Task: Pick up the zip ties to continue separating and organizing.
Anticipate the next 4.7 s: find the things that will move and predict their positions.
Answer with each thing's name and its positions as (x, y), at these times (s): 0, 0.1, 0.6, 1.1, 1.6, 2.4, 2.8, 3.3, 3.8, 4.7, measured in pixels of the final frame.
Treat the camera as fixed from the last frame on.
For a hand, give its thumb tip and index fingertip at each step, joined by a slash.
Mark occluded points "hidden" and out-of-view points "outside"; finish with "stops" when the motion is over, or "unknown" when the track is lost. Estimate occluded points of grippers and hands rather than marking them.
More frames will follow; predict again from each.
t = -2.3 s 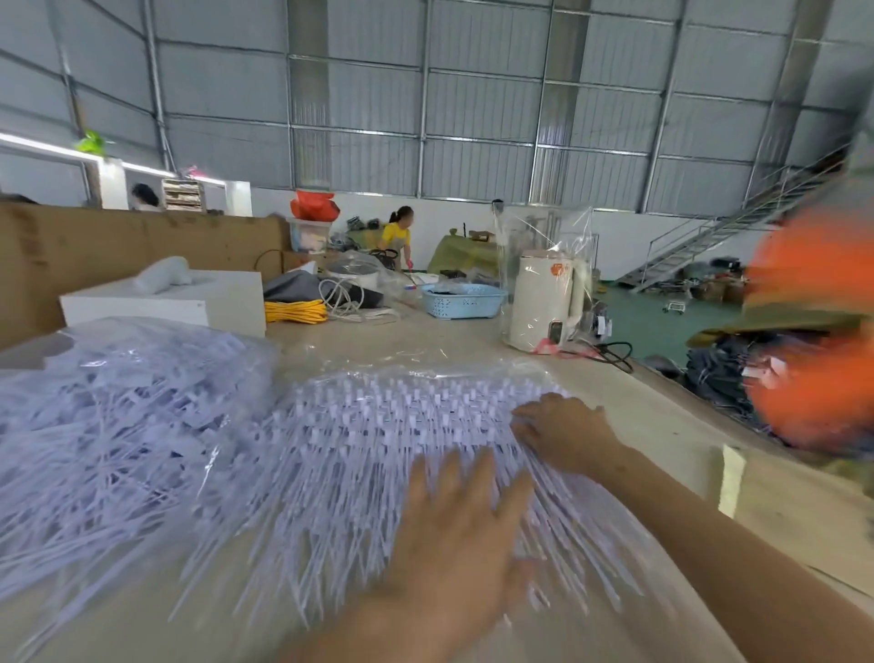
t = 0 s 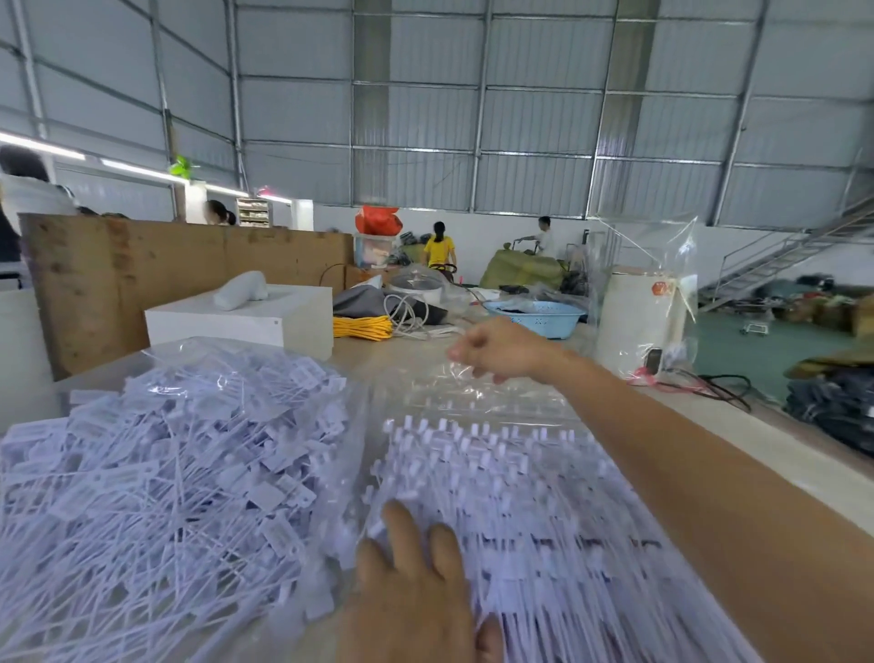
strip of white zip ties: hidden hidden (600, 504) (570, 474) (611, 375) (646, 476) (635, 431) (653, 346) (656, 501) (682, 523)
clear plastic bag of zip tie strips: (498, 458) (521, 465) (552, 471) stops
left hand: (512, 583)/(465, 505) (468, 599)/(410, 501) (484, 419)/(453, 426) (467, 423)/(446, 412) (512, 283)/(484, 313) (629, 487)/(590, 456) (633, 428)/(612, 421) (664, 333)/(653, 336) (619, 504)/(617, 468) (765, 506)/(758, 491)
right hand: (445, 351)/(457, 364) (515, 375)/(522, 380) (741, 518)/(742, 522) (681, 452)/(691, 450) (789, 357)/(769, 333) (733, 508)/(731, 523) (795, 434)/(771, 430) (869, 357)/(852, 363) (789, 520)/(760, 541) (789, 464)/(779, 496)

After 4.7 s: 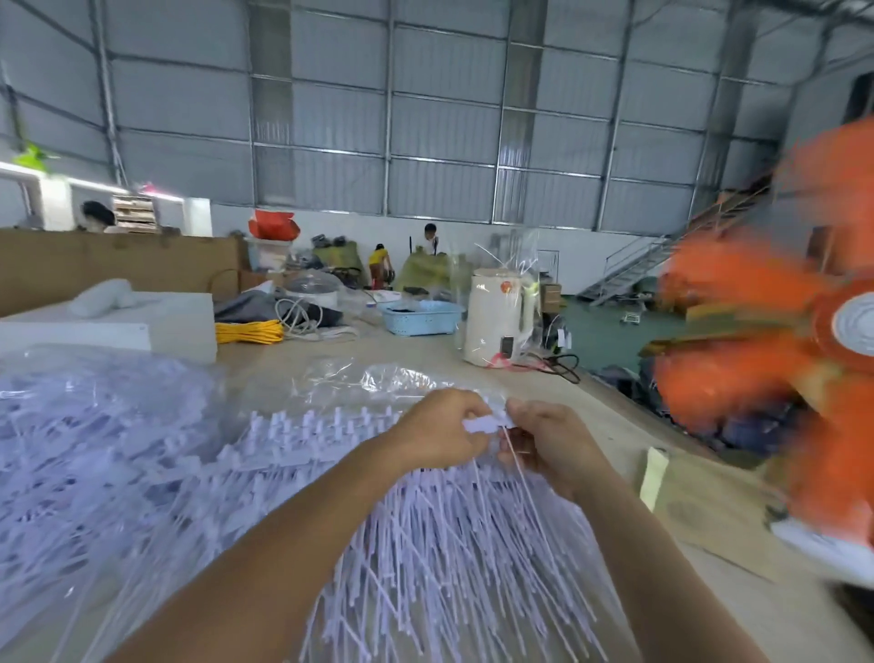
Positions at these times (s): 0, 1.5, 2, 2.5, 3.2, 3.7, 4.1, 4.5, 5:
strip of white zip ties: (444, 451) (434, 451) (437, 451) (434, 449) (449, 429) (399, 416) (465, 435) (475, 427) (447, 425)
bunch of separated white zip ties: hidden (548, 420) (519, 438) (521, 440) (511, 434) (581, 383) (529, 429) (515, 480) (507, 460)
left hand: (489, 430)/(492, 423) (492, 405)/(497, 413) (505, 439)/(491, 386) (482, 429)/(467, 424) (469, 415)/(472, 426) (434, 387)/(429, 405) (472, 439)/(483, 400) (477, 433)/(480, 383) (453, 412)/(457, 436)
right hand: (504, 402)/(493, 422) (539, 395)/(538, 391) (481, 397)/(480, 416) (494, 407)/(490, 428) (487, 397)/(480, 421) (583, 358)/(575, 368) (520, 398)/(511, 390) (495, 375)/(461, 418) (474, 394)/(482, 418)

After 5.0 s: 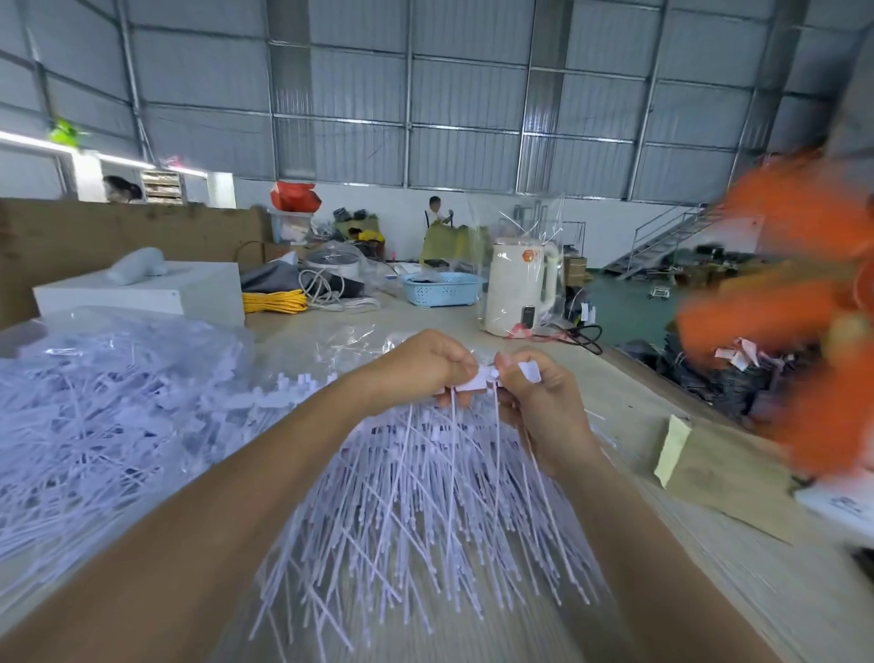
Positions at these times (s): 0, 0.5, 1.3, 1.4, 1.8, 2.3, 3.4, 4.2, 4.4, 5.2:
strip of white zip ties: (467, 383) (420, 379) (475, 373) (481, 368) (464, 373) (484, 359) (483, 377) (478, 385) (481, 382) (453, 403)
bunch of separated white zip ties: (526, 417) (617, 356) (549, 431) (540, 438) (527, 427) (539, 419) (545, 435) (544, 432) (541, 434) (593, 399)
left hand: (473, 371)/(476, 394) (428, 366)/(427, 383) (475, 377)/(468, 371) (483, 370)/(476, 367) (485, 348)/(468, 378) (500, 347)/(503, 361) (482, 398)/(485, 382) (492, 361)/(498, 397) (493, 361)/(496, 393) (442, 427)/(470, 401)
right hand: (494, 354)/(502, 377) (625, 297)/(633, 306) (526, 356)/(507, 365) (523, 328)/(490, 378) (499, 343)/(499, 370) (526, 338)/(520, 350) (515, 337)/(493, 375) (508, 352)/(507, 372) (511, 351)/(507, 366) (590, 337)/(583, 347)

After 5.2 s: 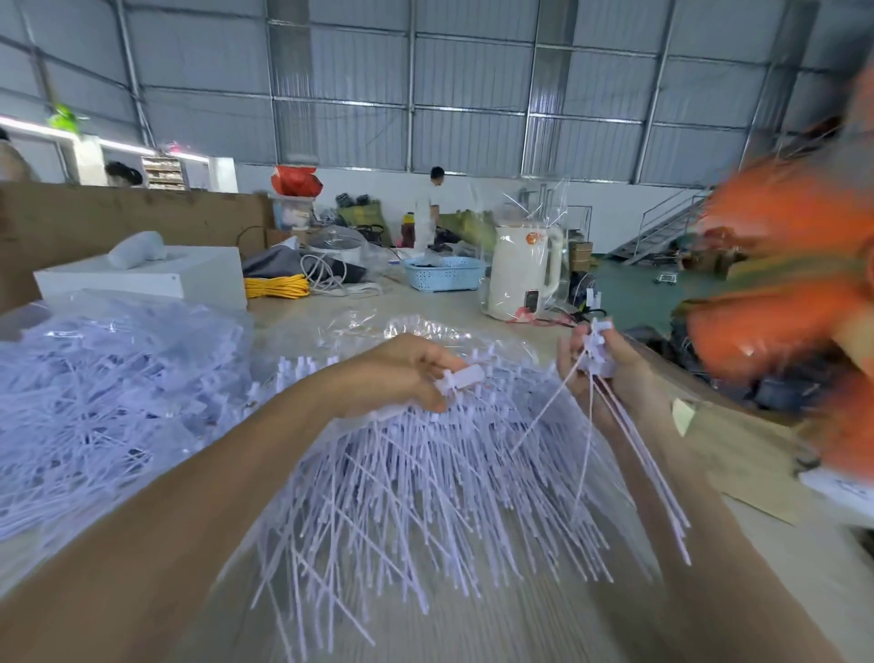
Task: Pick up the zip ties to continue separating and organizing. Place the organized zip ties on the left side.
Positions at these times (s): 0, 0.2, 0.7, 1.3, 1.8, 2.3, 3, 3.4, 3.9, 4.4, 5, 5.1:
strip of white zip ties: (453, 384) (456, 367) (463, 370) (464, 372) (451, 370) (475, 346) hidden hidden hidden hidden hidden hidden
bunch of separated white zip ties: (595, 380) (563, 391) (519, 419) (525, 413) (595, 372) (651, 357) (590, 328) (494, 310) (16, 384) (127, 426) (151, 393) hidden
clear plastic bag of loose zip ties: (123, 399) (123, 399) (123, 399) (123, 399) (123, 399) (123, 399) (123, 399) (123, 399) (102, 398) (122, 387) (108, 397) (74, 399)
left hand: (443, 407)/(470, 382) (456, 394)/(455, 387) (485, 387)/(469, 388) (471, 366)/(476, 378) (479, 357)/(483, 364) (480, 367)/(481, 351) (617, 284)/(606, 301) (526, 335)/(526, 305) outside (82, 408)/(113, 398) (140, 429)/(142, 403) (198, 413)/(193, 401)
right hand: (593, 318)/(586, 327) (545, 338)/(537, 339) (480, 336)/(474, 358) (494, 340)/(491, 357) (596, 312)/(584, 314) (621, 298)/(589, 296) (606, 242)/(606, 260) (537, 174)/(521, 205) (90, 260)/(91, 271) (230, 359)/(223, 332) (253, 373)/(249, 322) (250, 382)/(245, 337)

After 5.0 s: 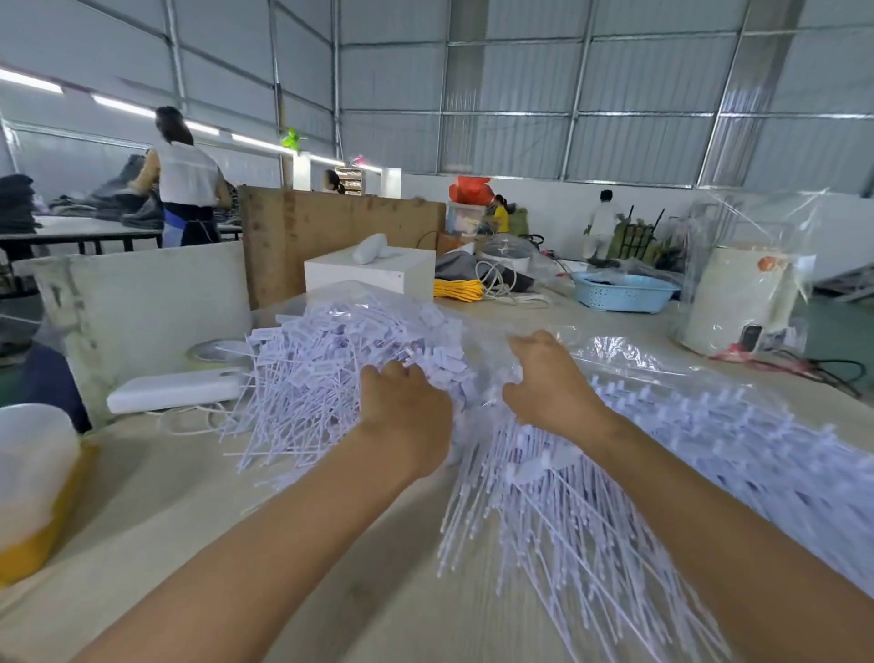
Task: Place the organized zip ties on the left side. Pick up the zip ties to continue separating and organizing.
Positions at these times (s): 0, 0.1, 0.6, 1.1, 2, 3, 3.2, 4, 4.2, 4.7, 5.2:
strip of white zip ties: hidden hidden (717, 469) (749, 475) (804, 444) (794, 442) (803, 442) (804, 450) (803, 451) (761, 419) (811, 445)
bunch of separated white zip ties: hidden hidden hidden hidden hidden hidden hidden (870, 521) outside outside outside
clear plastic bag of loose zip ties: (376, 376) (358, 373) stops
left hand: (424, 414)/(418, 389) (488, 413)/(474, 398) (640, 424)/(652, 413) (742, 470)/(708, 449) (819, 440)/(765, 446) (805, 446)/(820, 422) (812, 443)/(828, 400) (803, 425)/(788, 428) (804, 434)/(790, 440) (816, 418)/(821, 402) (784, 448)/(822, 408)
right hand: (511, 380)/(505, 329) (514, 389)/(506, 344) (823, 482)/(801, 480) (816, 481)/(795, 486) (817, 419)/(833, 462) (829, 419)/(795, 421) (829, 411)/(789, 445) (839, 397)/(816, 448) (832, 404)/(796, 455) outside outside/(786, 440)

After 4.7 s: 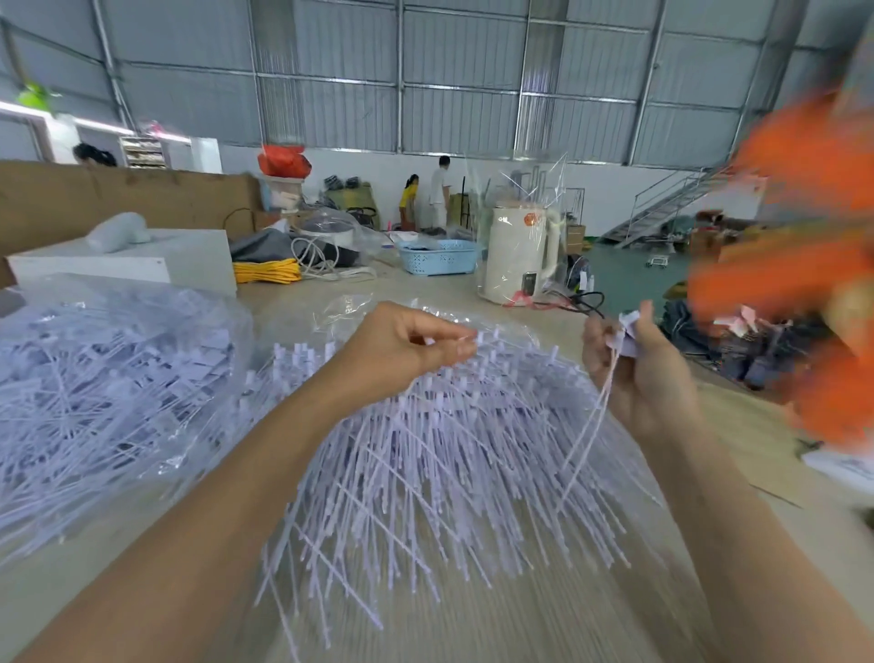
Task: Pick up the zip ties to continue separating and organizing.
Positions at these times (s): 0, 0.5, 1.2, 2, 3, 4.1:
strip of white zip ties: (437, 355) (478, 369) (487, 372) (446, 373) (473, 352) hidden
bunch of separated white zip ties: (612, 366) (530, 429) (539, 428) (629, 391) (518, 396) (431, 255)
left hand: (475, 346)/(482, 331) (469, 375)/(498, 336) (481, 366)/(483, 358) (496, 371)/(488, 376) (494, 356)/(480, 297) (426, 287)/(447, 231)
right hand: (631, 304)/(602, 309) (507, 309)/(470, 368) (505, 321)/(502, 372) (632, 286)/(621, 326) (494, 318)/(507, 359) (463, 183)/(452, 170)

